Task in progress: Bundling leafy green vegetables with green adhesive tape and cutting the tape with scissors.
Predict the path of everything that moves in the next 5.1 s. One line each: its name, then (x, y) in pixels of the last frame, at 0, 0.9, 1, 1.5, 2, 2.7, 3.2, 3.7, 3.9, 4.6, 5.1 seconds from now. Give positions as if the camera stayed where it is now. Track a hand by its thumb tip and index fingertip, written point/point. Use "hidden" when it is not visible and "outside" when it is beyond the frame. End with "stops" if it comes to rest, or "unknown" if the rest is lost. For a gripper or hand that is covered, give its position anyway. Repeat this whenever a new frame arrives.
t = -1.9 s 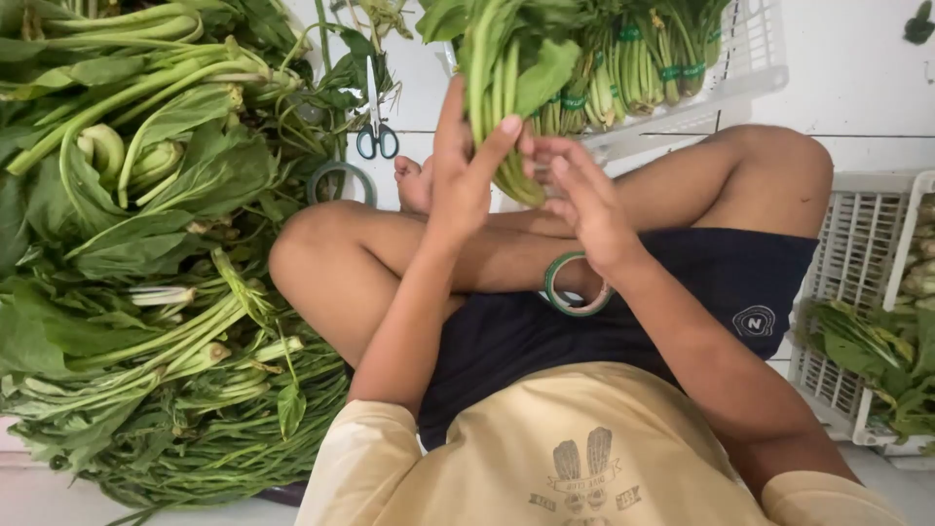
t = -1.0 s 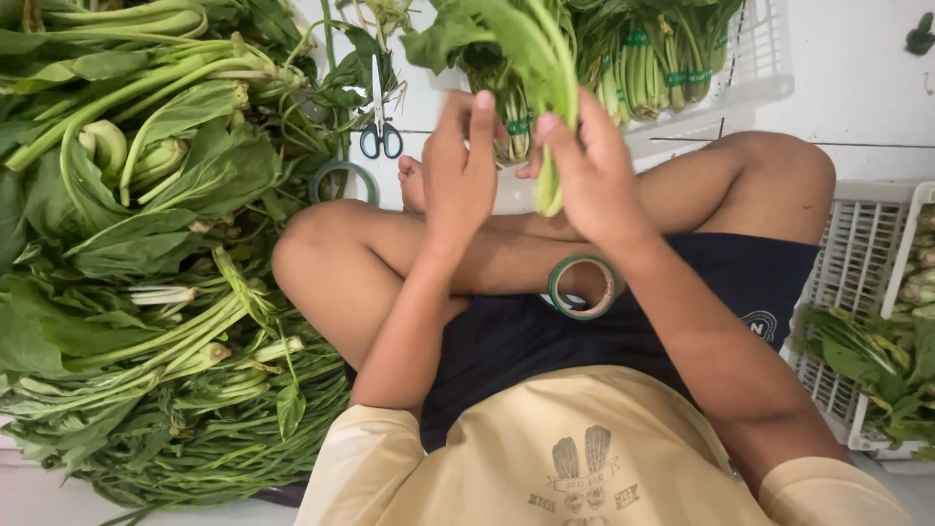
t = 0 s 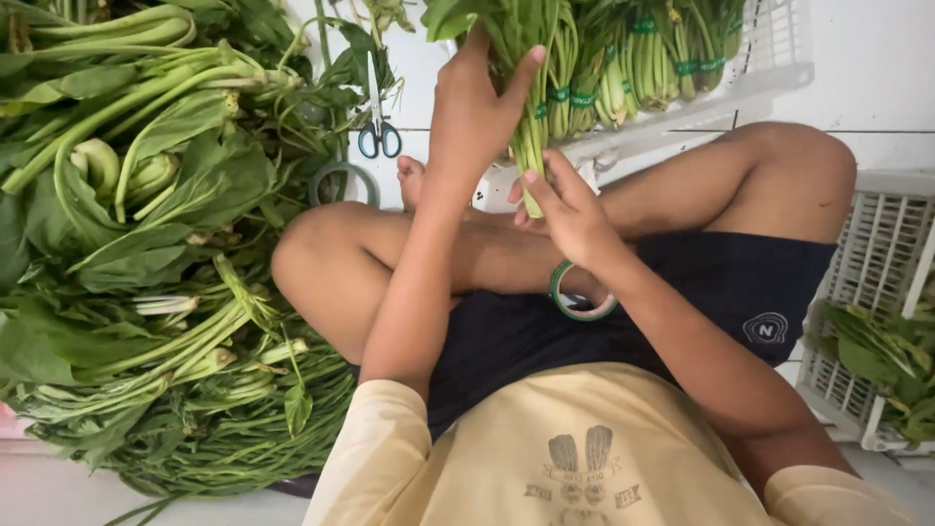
green printed tape roll: (581, 289) (582, 305) (583, 304) (569, 260) (563, 202) outside outside outside stops
left hand: (536, 54)/(503, 56) (491, 132)/(487, 143) (489, 131)/(481, 151) (561, 217)/(533, 206) (554, 169)/(541, 173) outside outside outside outside outside outside
right hand: (530, 178)/(519, 167) (589, 280)/(576, 249) (584, 278)/(574, 260) (595, 240)/(588, 235) (617, 209)/(584, 157) (547, 51)/outside (540, 57)/outside (542, 53)/outside (540, 59)/outside (544, 60)/outside (545, 59)/outside

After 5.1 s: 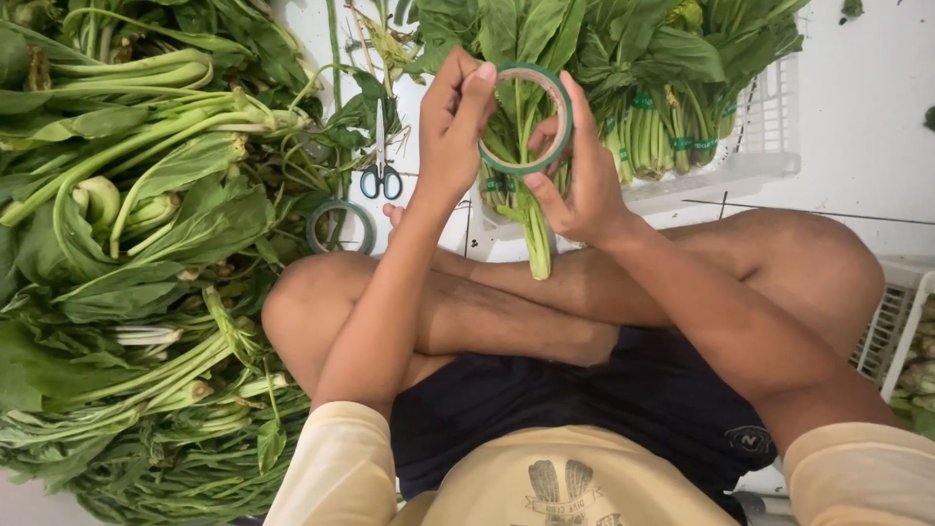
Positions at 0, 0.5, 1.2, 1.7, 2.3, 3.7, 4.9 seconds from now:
green printed tape roll: (523, 118) (541, 134) (579, 118) (572, 113) (549, 126) (528, 130) (532, 148)
left hand: (487, 76)/(483, 98) (504, 132)/(532, 125) (553, 149)/(550, 98) (543, 130)/(540, 82) (542, 137)/(543, 84) (529, 134)/(532, 72) (532, 139)/(556, 95)
right hand: (529, 169)/(568, 80) (531, 155)/(558, 80) (570, 130)/(605, 62) (564, 139)/(608, 62) (526, 160)/(574, 78) (503, 183)/(545, 120) (517, 193)/(555, 95)

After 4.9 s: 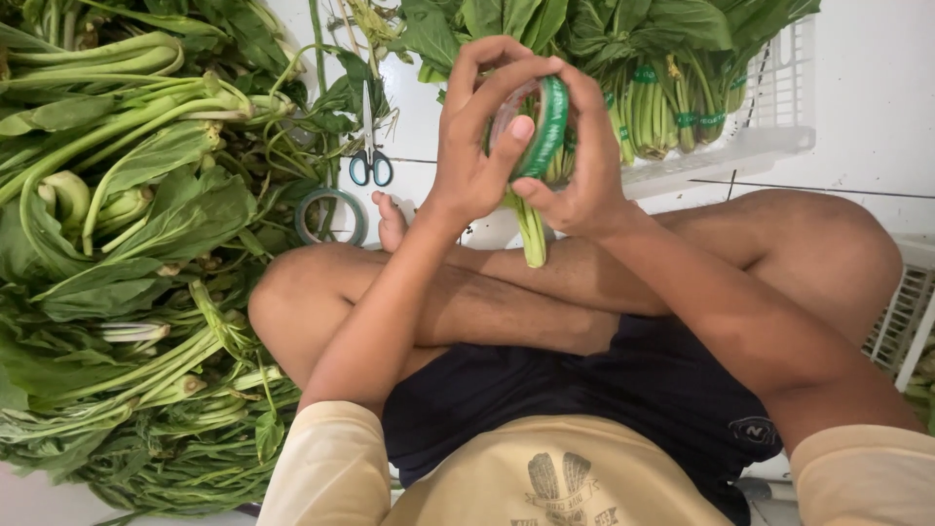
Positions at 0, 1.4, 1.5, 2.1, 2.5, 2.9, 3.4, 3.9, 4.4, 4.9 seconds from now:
green printed tape roll: (530, 129) (519, 127) (514, 128) (508, 130) (509, 131) (515, 102) (520, 112) (543, 116) (542, 122) (566, 105)
left hand: (529, 120)/(556, 69) (520, 126)/(535, 64) (509, 128)/(533, 67) (491, 130)/(529, 75) (476, 157)/(526, 75) (468, 82)/(509, 46) (478, 69)/(503, 49) (527, 157)/(550, 56) (549, 182)/(558, 66) (558, 161)/(553, 61)
right hand: (515, 178)/(555, 68) (501, 169)/(546, 76) (502, 172)/(540, 81) (509, 155)/(534, 85) (509, 154)/(538, 83) (513, 147)/(555, 59) (500, 171)/(573, 97) (510, 168)/(595, 84) (504, 165)/(579, 105) (549, 150)/(627, 72)

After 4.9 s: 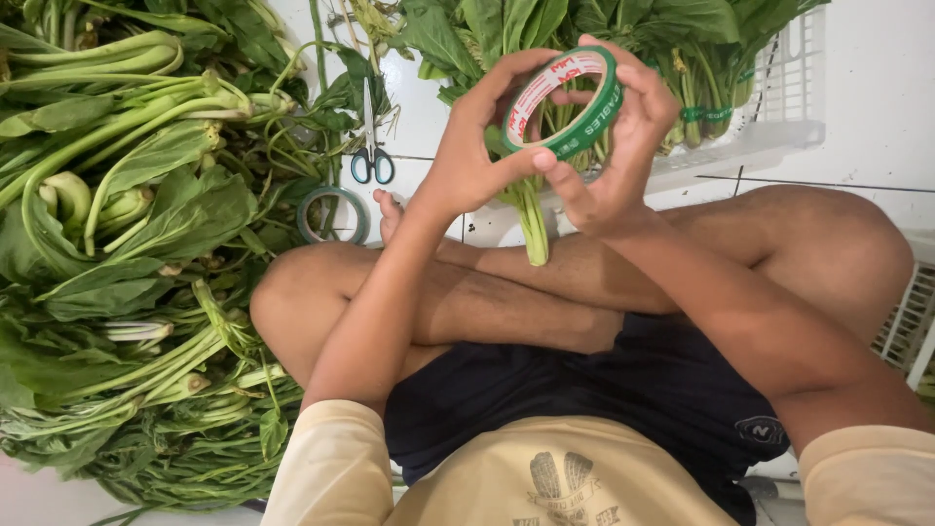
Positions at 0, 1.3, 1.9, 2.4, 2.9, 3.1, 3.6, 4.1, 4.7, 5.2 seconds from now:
green printed tape roll: (562, 104) (564, 64) (539, 74) (527, 87) (524, 95) (525, 96) (544, 126) (527, 114) (548, 132) (549, 124)
left hand: (555, 160)/(549, 58) (532, 96)/(527, 51) (520, 96)/(497, 48) (503, 86)/(488, 63) (494, 94)/(483, 66) (499, 96)/(485, 75) (587, 192)/(541, 52) (561, 161)/(520, 48) (577, 179)/(551, 73) (559, 146)/(554, 81)
right hand: (546, 150)/(624, 69) (561, 113)/(580, 46) (531, 138)/(565, 52) (514, 149)/(555, 61) (506, 157)/(551, 70) (511, 159)/(553, 70) (572, 176)/(547, 87) (568, 171)/(552, 145) (561, 176)/(551, 179) (563, 171)/(558, 184)

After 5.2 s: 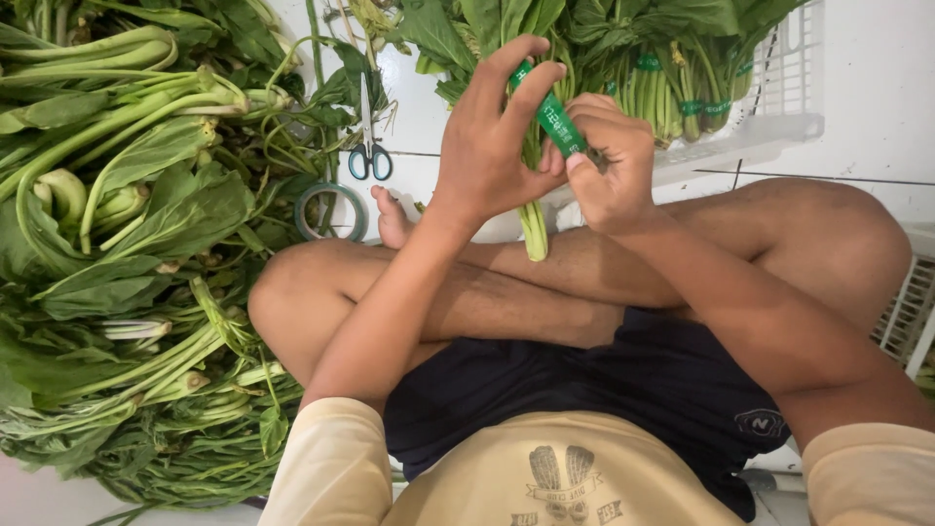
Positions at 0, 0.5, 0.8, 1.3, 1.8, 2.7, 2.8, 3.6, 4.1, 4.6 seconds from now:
green printed tape roll: (551, 114) (554, 109) (519, 102) (540, 171) (553, 171) (551, 164) (551, 165) (550, 163) (560, 170) (557, 162)
left hand: (560, 137)/(557, 69) (573, 140)/(550, 56) (552, 166)/(514, 4) (499, 190)/(599, 102) (521, 145)/(597, 110) (532, 121)/(592, 141) (531, 120)/(586, 150) (519, 114)/(583, 143) (530, 124)/(588, 162) (527, 112)/(584, 162)
right hand: (565, 161)/(560, 175) (578, 141)/(567, 175) (572, 151)/(569, 112) (569, 203)/(598, 174) (556, 196)/(605, 188) (545, 200)/(582, 197) (546, 203)/(591, 200) (551, 184)/(582, 158) (567, 185)/(589, 166) (566, 171)/(608, 180)

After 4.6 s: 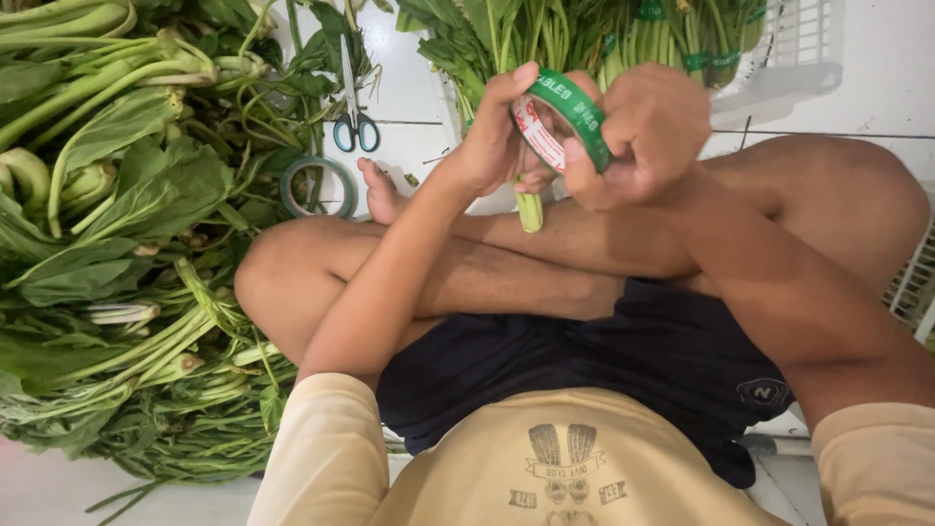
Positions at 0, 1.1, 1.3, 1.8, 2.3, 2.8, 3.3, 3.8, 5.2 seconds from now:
green printed tape roll: (560, 123) (552, 55) (559, 62) (494, 251) (434, 255) (434, 240) (445, 235) stops
left hand: (526, 66)/(590, 123) (472, 23)/(503, 23) (570, 109)/outside (524, 281)/(490, 271) (456, 283)/(426, 270) (449, 241)/(425, 252) (466, 231)/(436, 242) stops
right hand: (570, 133)/(615, 143) (613, 49)/(612, 42) (628, 50)/(627, 27) (584, 239)/(574, 238) (575, 222)/(571, 218) (552, 205)/(573, 184) (544, 204)/(550, 197) (525, 207)/(526, 199) (521, 220)/(504, 221)

